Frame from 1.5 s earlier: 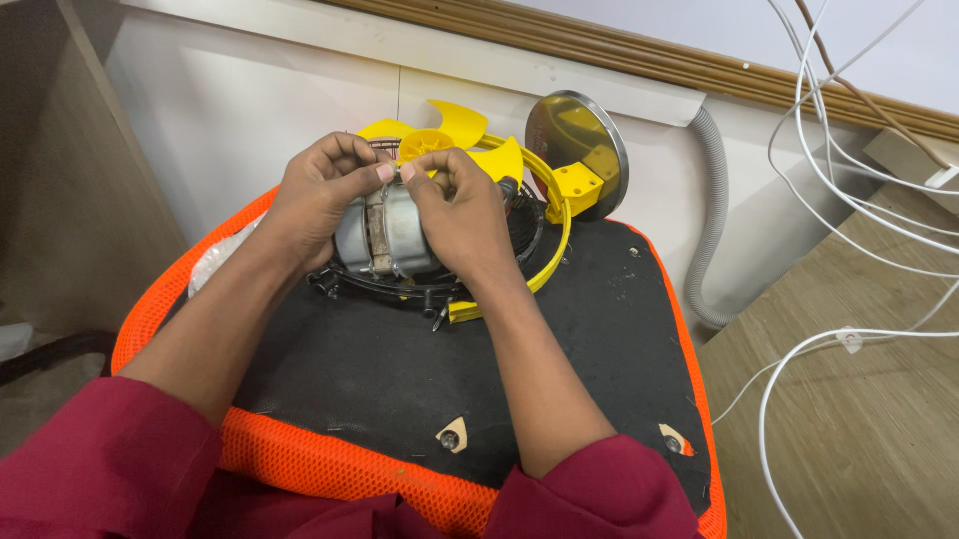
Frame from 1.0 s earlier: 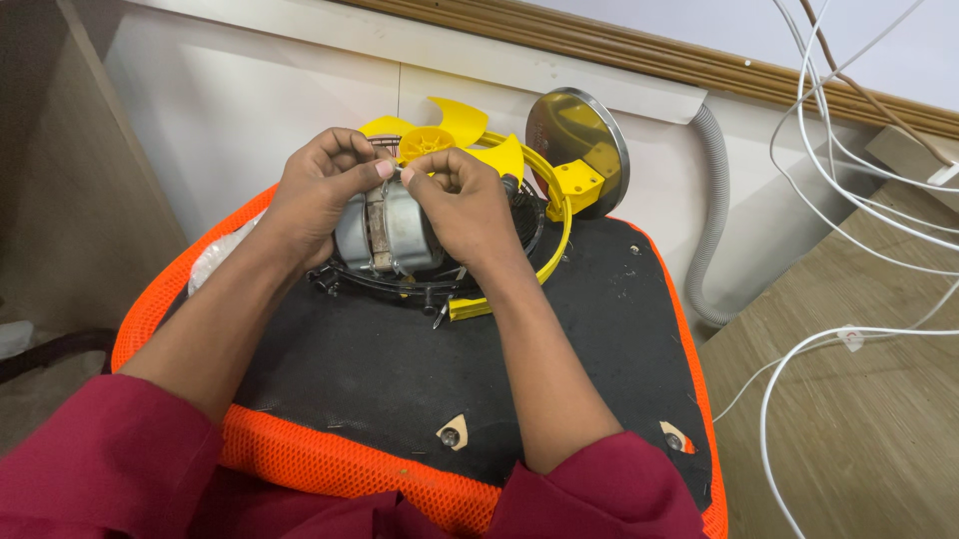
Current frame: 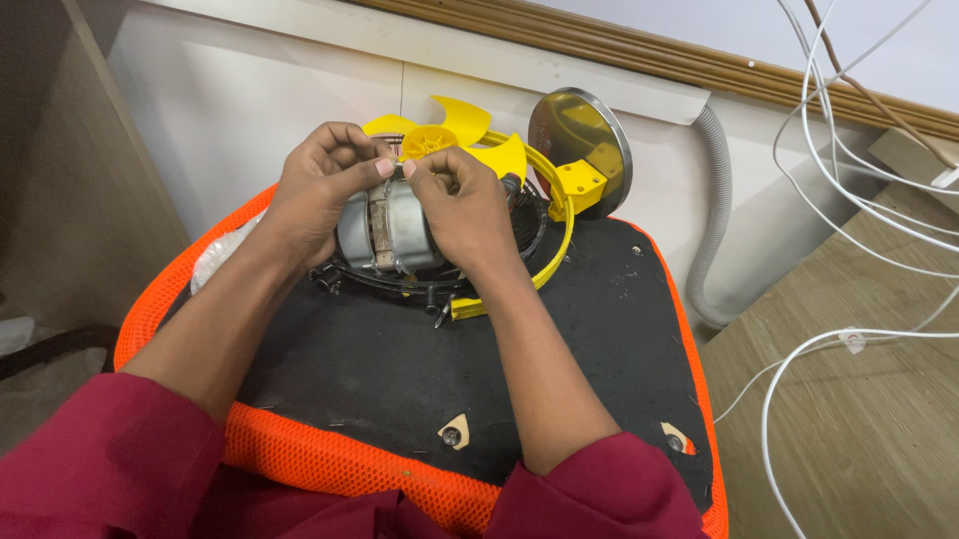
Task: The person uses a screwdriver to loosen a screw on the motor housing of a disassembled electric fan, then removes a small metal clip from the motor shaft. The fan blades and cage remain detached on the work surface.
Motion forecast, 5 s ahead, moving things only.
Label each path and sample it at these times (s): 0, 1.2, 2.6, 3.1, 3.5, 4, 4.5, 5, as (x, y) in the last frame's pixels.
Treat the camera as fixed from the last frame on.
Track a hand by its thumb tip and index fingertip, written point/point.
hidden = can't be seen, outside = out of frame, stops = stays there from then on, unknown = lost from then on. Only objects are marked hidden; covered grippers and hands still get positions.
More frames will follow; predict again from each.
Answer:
left hand: (388, 166)/(369, 142) (391, 166)/(371, 143) (391, 167)/(376, 147) (392, 166)/(381, 148) (392, 164)/(384, 145) (390, 164)/(389, 146) stops

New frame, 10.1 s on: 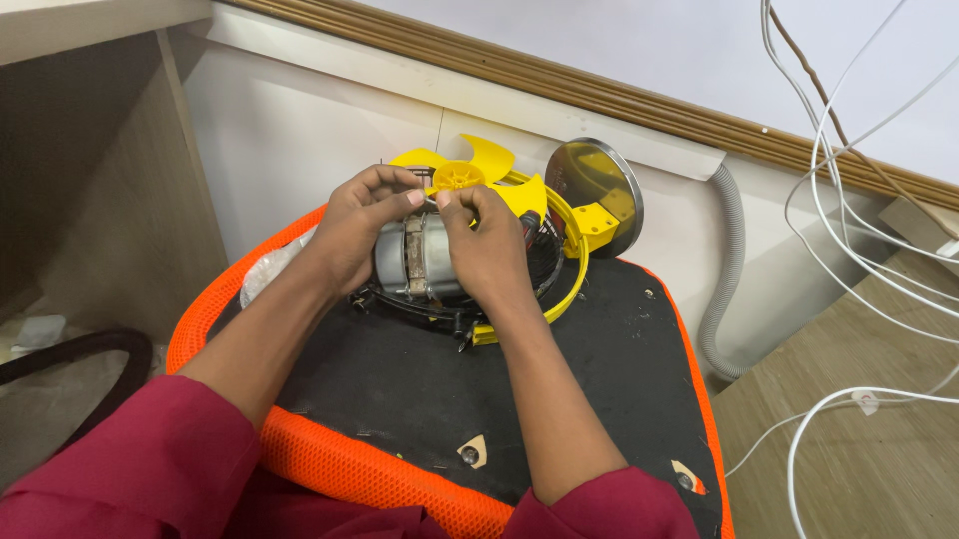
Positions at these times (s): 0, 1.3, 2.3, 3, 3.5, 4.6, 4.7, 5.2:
right hand: (442, 197)/(449, 205) (434, 214)/(449, 213) (446, 199)/(457, 208) stops

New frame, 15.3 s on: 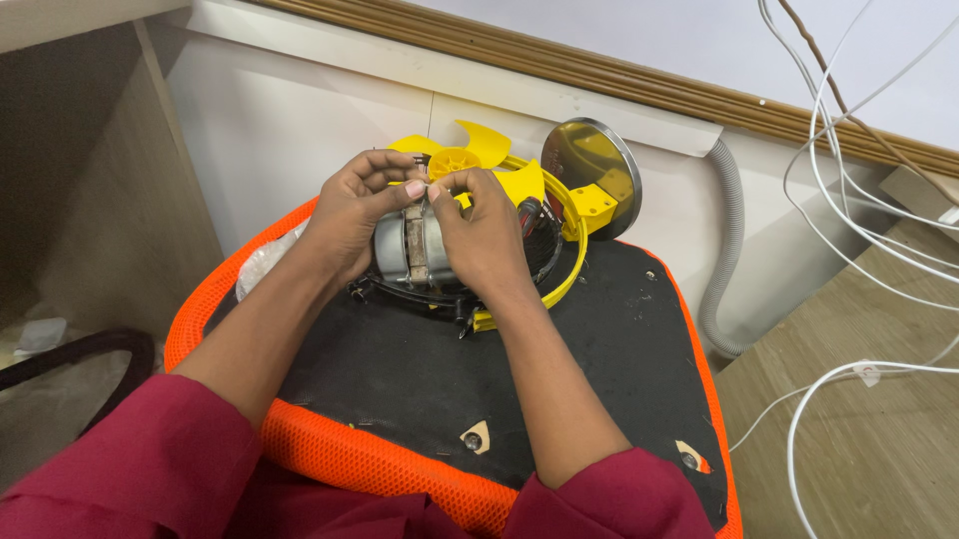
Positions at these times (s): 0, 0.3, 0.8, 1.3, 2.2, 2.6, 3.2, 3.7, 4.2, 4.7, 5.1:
right hand: (434, 194)/(445, 197) (433, 181)/(445, 192) (431, 191)/(438, 181) (432, 185)/(444, 185) (431, 189)/(441, 188) (433, 192)/(445, 174) (431, 192)/(441, 183) (427, 190)/(444, 171) (431, 192)/(443, 181) (429, 190)/(438, 187) (428, 177)/(440, 179)

